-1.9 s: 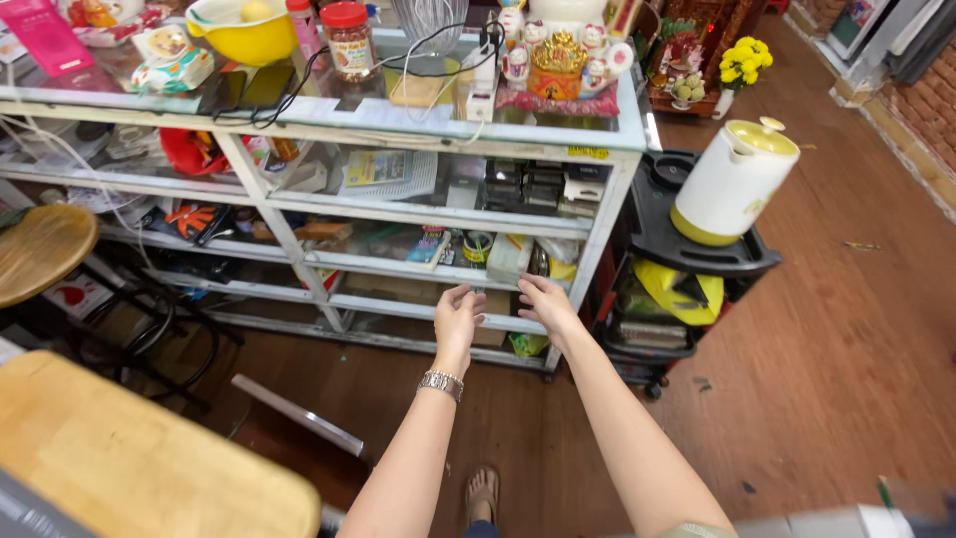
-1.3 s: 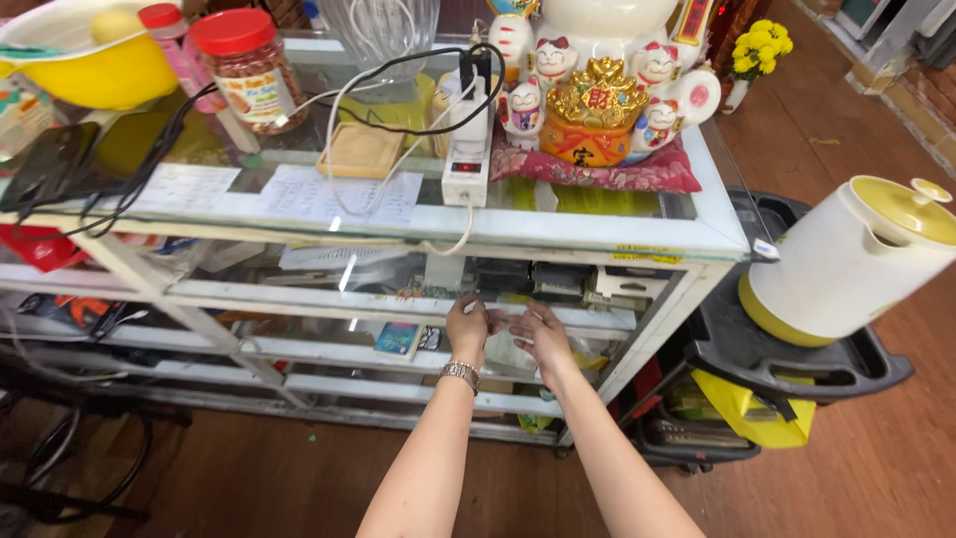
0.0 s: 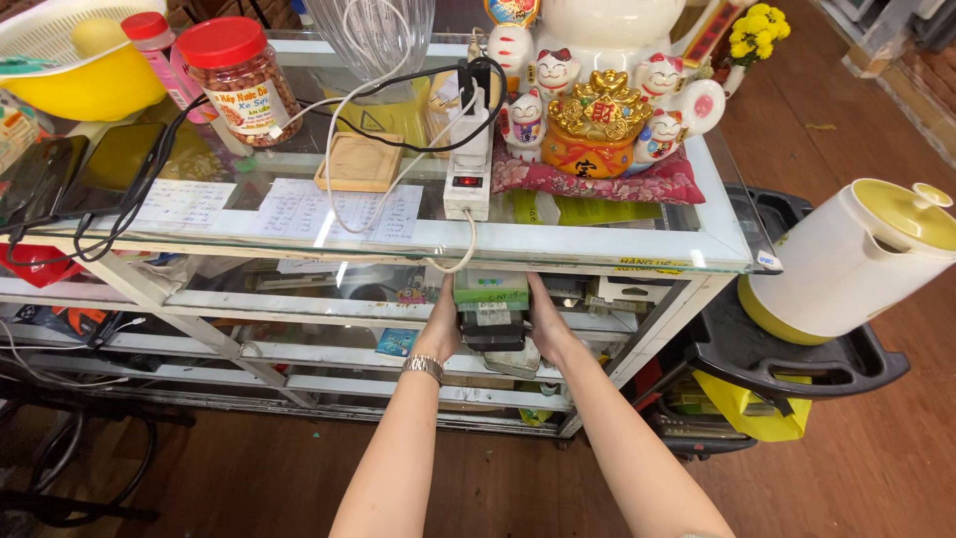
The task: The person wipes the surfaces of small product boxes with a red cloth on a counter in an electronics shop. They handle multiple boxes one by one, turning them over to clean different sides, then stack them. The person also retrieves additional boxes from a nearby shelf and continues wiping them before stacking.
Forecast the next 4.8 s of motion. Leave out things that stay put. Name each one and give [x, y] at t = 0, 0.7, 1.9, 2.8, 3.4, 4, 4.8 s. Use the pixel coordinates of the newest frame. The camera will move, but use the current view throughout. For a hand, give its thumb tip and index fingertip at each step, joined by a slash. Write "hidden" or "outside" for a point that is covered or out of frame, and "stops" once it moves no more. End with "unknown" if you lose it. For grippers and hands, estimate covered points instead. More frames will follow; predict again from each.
green-edged clear phone case box: [490, 287] [492, 353] outside hidden hidden hidden outside
bottom stack of black boxes: [493, 332] [522, 473] outside hidden hidden hidden hidden
left hand: [450, 270]/[475, 276] [449, 419]/[475, 394] unknown
right hand: [531, 269]/[518, 276] [562, 399]/[527, 389] unknown

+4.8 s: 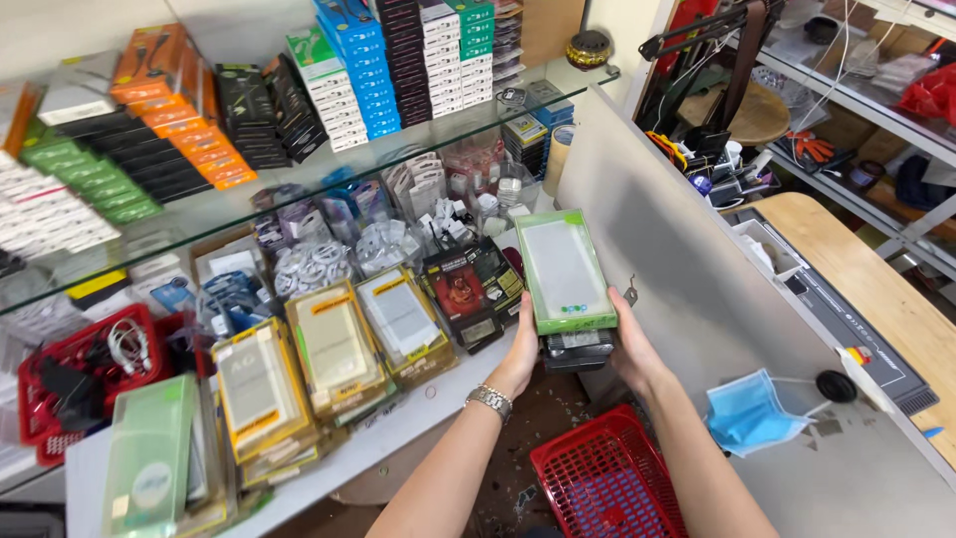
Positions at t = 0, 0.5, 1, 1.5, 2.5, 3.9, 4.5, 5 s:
green-edged clear phone case box: [563, 271] [562, 243] [549, 256] [547, 234] [556, 244] [547, 240] [574, 280] [566, 295]
bottom stack of black boxes: [577, 350] [586, 290] [577, 294] [570, 284] [570, 284] hidden hidden hidden
dark red cloth: [512, 266] [512, 266] [512, 266] [512, 266] [507, 287] [532, 255] [550, 255] [621, 263]
black and yellow screen protector pack: [497, 276] [497, 276] [497, 276] [492, 264] [443, 279] [441, 270] stops
left hand: [526, 295]/[549, 291] [538, 255]/[555, 261] [535, 265]/[544, 275] [498, 264]/[496, 257] [462, 280]/[462, 275] [517, 263]/[531, 259] [551, 282]/[553, 267] [534, 297]/[546, 280]
right hand: [614, 289]/[582, 302] [605, 236]/[580, 257] [591, 248]/[579, 263] [570, 226]/[574, 212] [509, 317]/[514, 285] [529, 271]/[545, 245] [562, 266]/[572, 246] [621, 237]/[635, 233]

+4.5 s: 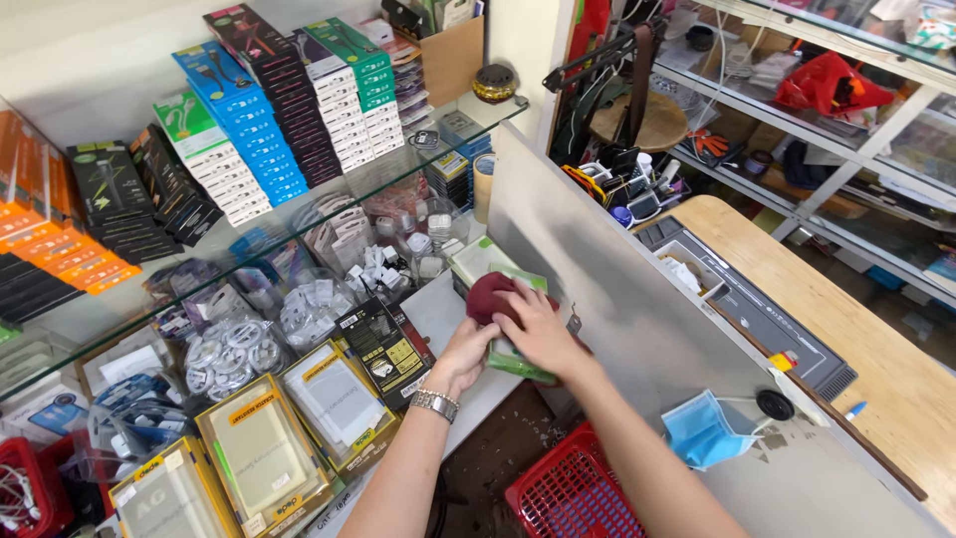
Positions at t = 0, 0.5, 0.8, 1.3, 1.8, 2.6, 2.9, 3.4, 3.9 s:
green-edged clear phone case box: [520, 321] [514, 344] [460, 295] [457, 301] [476, 294] [439, 314] [412, 301] [423, 305] [453, 299]
dark red cloth: [491, 297] [564, 294] [483, 302] [506, 303] [531, 344] [481, 330] [486, 321] [460, 361] [480, 377]
left hand: [497, 328]/[497, 308] [481, 353]/[491, 327] [456, 311]/[463, 297] [458, 310]/[460, 303] [463, 318]/[463, 293] [458, 294]/[405, 307] [403, 278]/[417, 289] [425, 278]/[399, 298] [434, 300]/[437, 294]
right hand: [505, 312]/[512, 287] [559, 270]/[572, 261] [487, 321]/[497, 299] [504, 315]/[515, 293] [527, 297]/[513, 299] [463, 323]/[471, 288] [470, 303]/[468, 286] [443, 333]/[449, 293] [519, 290]/[475, 299]

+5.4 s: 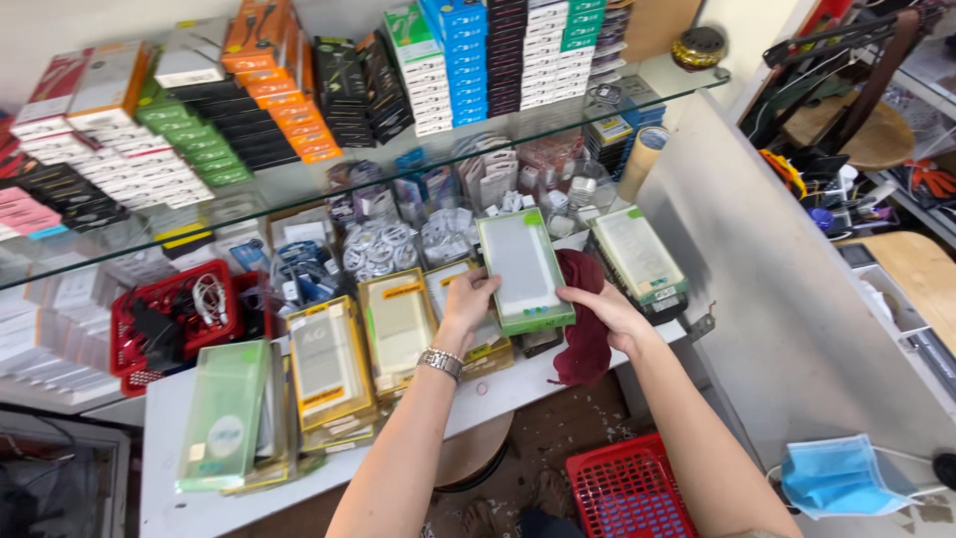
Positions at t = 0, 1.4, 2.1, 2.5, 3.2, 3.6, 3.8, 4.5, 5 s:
green-edged clear phone case box: [524, 271] [467, 311] [464, 319] stops
pale green clear phone case box: [638, 254] [638, 254] [627, 255] [627, 254] [606, 280] [624, 345] [628, 352] [624, 354] [597, 319]
dark red cloth: [583, 317] [607, 335] [695, 340] [698, 289] [619, 291] [660, 257] [627, 263] [660, 284] [575, 308]
left hand: [497, 278]/[495, 273] [504, 299]/[482, 271] [624, 286]/[609, 296] [613, 277]/[609, 276] [593, 320]/[585, 290] [593, 370]/[585, 330] [594, 372]/[591, 340] [593, 372]/[589, 332] [564, 352]/[562, 332]
right hand: [561, 291]/[556, 274] [590, 297]/[585, 294] [708, 294]/[698, 294] [705, 275]/[697, 270] [621, 314]/[628, 292] [656, 268]/[666, 249] [638, 289]/[642, 268] [680, 287]/[687, 277] [582, 362]/[577, 333]

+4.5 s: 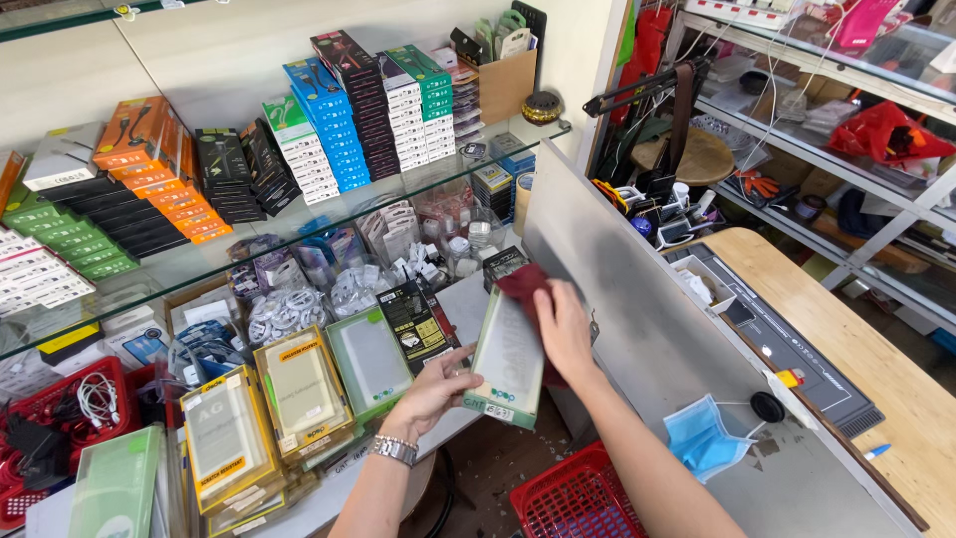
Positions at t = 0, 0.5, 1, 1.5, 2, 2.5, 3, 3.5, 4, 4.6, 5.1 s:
pale green clear phone case box: [508, 359] [483, 333] [468, 360] [438, 345] [390, 330] [368, 350] [368, 358] stops
black box with white figure: [506, 266] [506, 266] [506, 266] [506, 266] [506, 266] [506, 266] [506, 266] [526, 268] [532, 261] [508, 299] [472, 329]
dark red cloth: [527, 293] [455, 325] [504, 346] [492, 365] [459, 339] [429, 375] [490, 323] [570, 300] [557, 307] [550, 303] [526, 319]
left hand: [481, 379]/[480, 347] [457, 368]/[457, 352] [449, 376]/[447, 352] [432, 338]/[429, 326] [380, 330]/[367, 322] [371, 353]/[321, 328] [428, 310]/[410, 283] [522, 308]/[519, 309] [520, 290]/[513, 300] [494, 316]/[491, 311] [468, 329]/[478, 332]
right hand: [541, 292]/[548, 283] [466, 371]/[462, 347] [488, 309]/[498, 300] [468, 326]/[472, 308] [451, 316]/[461, 299] [406, 336]/[405, 334] [506, 283]/[496, 284] [564, 279]/[584, 271] [548, 289]/[561, 279] [539, 283]/[549, 273] [531, 292]/[528, 288]

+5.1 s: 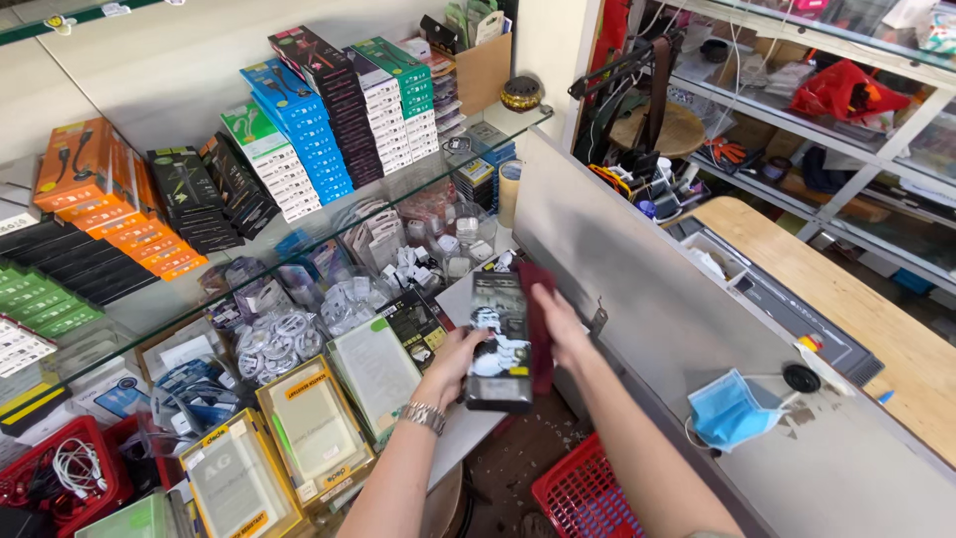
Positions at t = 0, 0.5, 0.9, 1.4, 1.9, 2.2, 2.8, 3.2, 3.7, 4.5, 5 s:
black box with white figure: [499, 338] [443, 300] [481, 312] [478, 313] [478, 318] [468, 317] [473, 312] [473, 312] [473, 312] hidden hidden
black box with white figure and label: hidden [523, 281] [523, 281] [523, 281] [523, 281] [523, 281] [523, 281] [527, 275] [527, 275] [492, 308] [494, 319]
dark red cloth: [538, 314] [497, 318] [540, 339] [518, 374] [509, 365] [550, 334] [572, 313] [571, 301] [581, 288] [583, 335] [592, 316]
left hand: [482, 333]/[491, 334] [443, 300]/[441, 315] [463, 304]/[470, 311] [476, 320]/[461, 318] [460, 336]/[458, 333] [470, 315]/[458, 314] [516, 311]/[508, 316] [522, 291]/[514, 293] [516, 292]/[517, 290] [485, 308]/[484, 310] [493, 324]/[445, 302]
right hand: [541, 286]/[534, 282] [496, 337]/[501, 318] [530, 314]/[531, 294] [521, 328]/[511, 329] [507, 328]/[515, 319] [541, 299]/[543, 295] [554, 295]/[576, 276] [553, 277]/[556, 272] [572, 272]/[575, 262] [589, 298]/[587, 298] [591, 280]/[591, 279]

